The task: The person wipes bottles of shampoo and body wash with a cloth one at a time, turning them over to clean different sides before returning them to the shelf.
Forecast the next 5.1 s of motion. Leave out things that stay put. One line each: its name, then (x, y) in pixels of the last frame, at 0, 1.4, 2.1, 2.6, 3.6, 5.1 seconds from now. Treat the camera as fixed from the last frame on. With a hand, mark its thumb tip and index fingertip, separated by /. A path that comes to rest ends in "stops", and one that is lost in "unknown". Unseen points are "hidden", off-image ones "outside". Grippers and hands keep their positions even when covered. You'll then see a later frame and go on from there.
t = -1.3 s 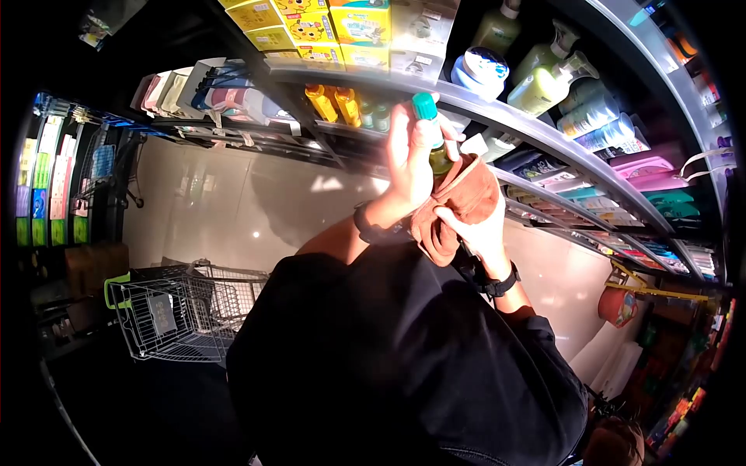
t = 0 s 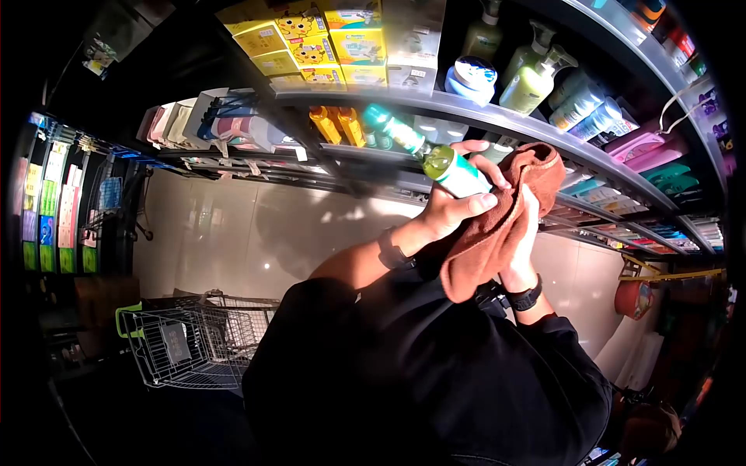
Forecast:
brown cloth: (504, 216) (532, 218) (545, 225) (515, 238) (601, 254) (621, 272)
green bottle with teal cap: (443, 163) (494, 195) (488, 190) (503, 198) (569, 221) (625, 245)
left hand: (489, 196)/(478, 137) (495, 223)/(485, 201) (507, 214)/(502, 187) (491, 199)/(505, 168) (571, 185)/(572, 202) (618, 267)/(626, 228)
right hand: (526, 190)/(512, 173) (502, 220)/(547, 188) (545, 217)/(554, 186) (486, 251)/(534, 199) (595, 256)/(605, 227) (623, 269)/(623, 244)

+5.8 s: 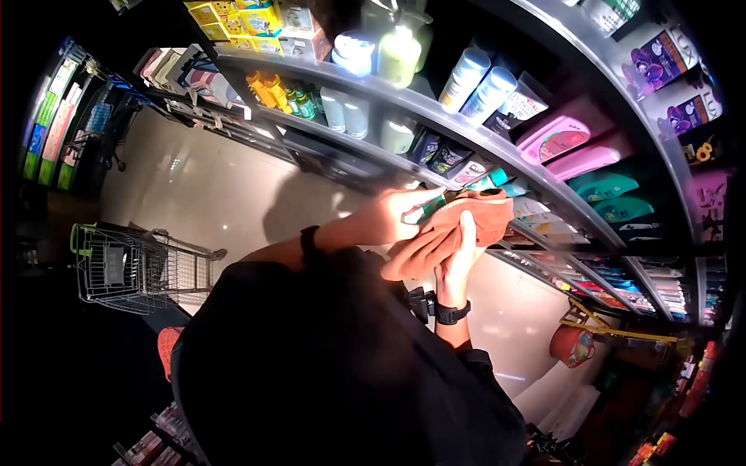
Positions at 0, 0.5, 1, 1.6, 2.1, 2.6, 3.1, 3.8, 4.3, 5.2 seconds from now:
brown cloth: (455, 231) (425, 192) (347, 175) (323, 191) (317, 185) (310, 179) (307, 170) (305, 176) (300, 171) (351, 254)
green bottle with teal cap: (449, 200) (406, 164) (340, 156) (290, 102) (316, 105) stops
green bottle with teal cap: (305, 105) (305, 105) (305, 105) (305, 105) (305, 105) (305, 105) (303, 106) (298, 107) (271, 107) (350, 165)
left hand: (425, 228)/(441, 187) (380, 181)/(398, 151) (320, 179)/(330, 150) (291, 107)/(282, 96) (312, 111)/(305, 101) (312, 111)/(305, 97) (289, 91)/(284, 85) (290, 97)/(286, 95) (218, 77)/(227, 81) (347, 188)/(350, 172)
right hand: (463, 217)/(482, 200) (444, 172)/(434, 157) (342, 159)/(372, 138) (316, 182)/(355, 166) unknown

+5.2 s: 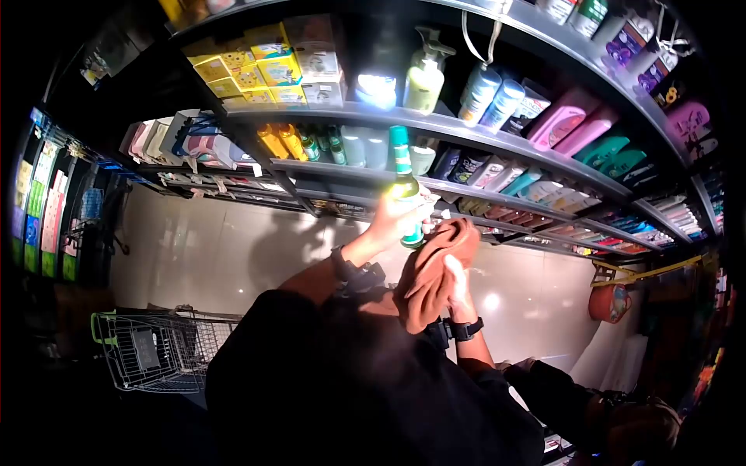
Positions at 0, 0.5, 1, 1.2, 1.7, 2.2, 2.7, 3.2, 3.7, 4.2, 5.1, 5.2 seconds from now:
brown cloth: (436, 268) (493, 246) (493, 255) (509, 258) (528, 263) (538, 273) (542, 275) (511, 263) (508, 262) (493, 257) (503, 253) (500, 252)
green bottle with teal cap: (406, 192) (460, 246) (466, 248) (477, 250) (503, 247) (518, 257) (512, 261) (501, 241) (502, 242) (484, 230) (450, 219) (446, 200)
left hand: (430, 209)/(426, 195) (458, 265)/(452, 240) (462, 271)/(465, 242) (464, 274)/(482, 252) (482, 269)/(481, 245) (504, 278)/(496, 260) (491, 253)/(492, 285) (491, 262)/(488, 236) (490, 258)/(488, 240) (478, 247)/(474, 231) (462, 234)/(458, 219) (464, 224)/(456, 206)
right hand: (451, 250)/(448, 228) (502, 236)/(499, 210) (489, 257)/(490, 215) (500, 260)/(502, 220) (529, 255)/(524, 232) (539, 272)/(513, 237) (544, 260)/(531, 230) (501, 256)/(512, 240) (497, 259)/(505, 243) (489, 250)/(504, 236) (474, 269)/(512, 226) (478, 268)/(503, 229)

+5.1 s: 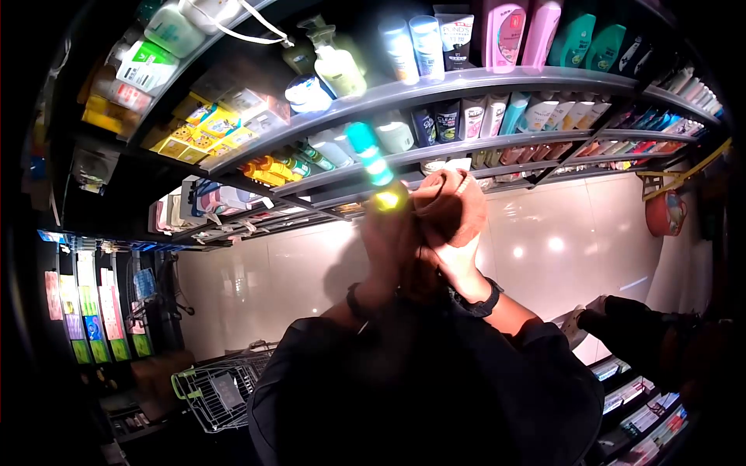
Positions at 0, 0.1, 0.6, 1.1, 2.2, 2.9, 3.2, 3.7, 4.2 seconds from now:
brown cloth: (446, 216) (446, 216) (501, 200) (498, 196) (418, 215) (405, 209) (384, 212) (358, 212) (346, 217)
green bottle with teal cap: (388, 196) (368, 180) (400, 199) (401, 194) (300, 209) (292, 164) (297, 162) hidden hidden
left hand: (408, 207)/(402, 192) (399, 196)/(387, 181) (408, 200)/(410, 177) (419, 194)/(417, 169) (314, 201)/(300, 194) (298, 165)/(285, 160) (302, 163)/(289, 159) (306, 163)/(294, 160) (298, 170)/(289, 165)
right hand: (420, 245)/(443, 181) (424, 243)/(441, 186) (497, 198)/(472, 170) (492, 194)/(494, 166) (417, 201)/(420, 181) (407, 192)/(417, 174) (381, 194)/(397, 176) (353, 199)/(373, 180) (340, 202)/(358, 182)

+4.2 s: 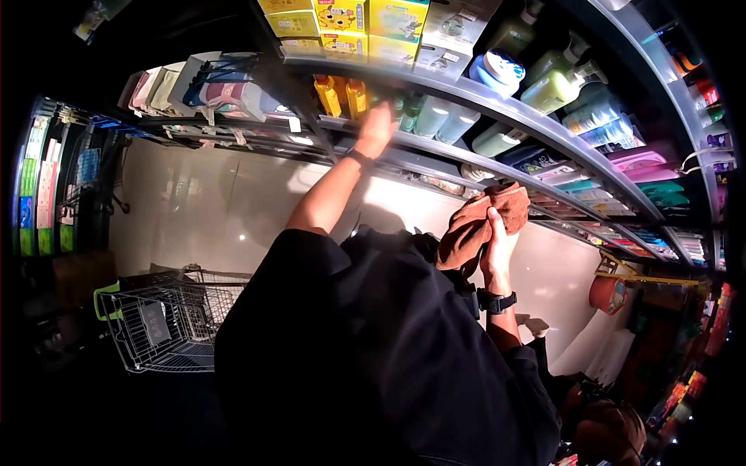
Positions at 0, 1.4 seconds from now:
brown cloth: (483, 224) (470, 195)
green bottle with teal cap: (380, 114) (373, 130)
left hand: (395, 121)/(386, 109) (294, 86)/(326, 71)
right hand: (494, 210)/(506, 196) (486, 184)/(489, 161)

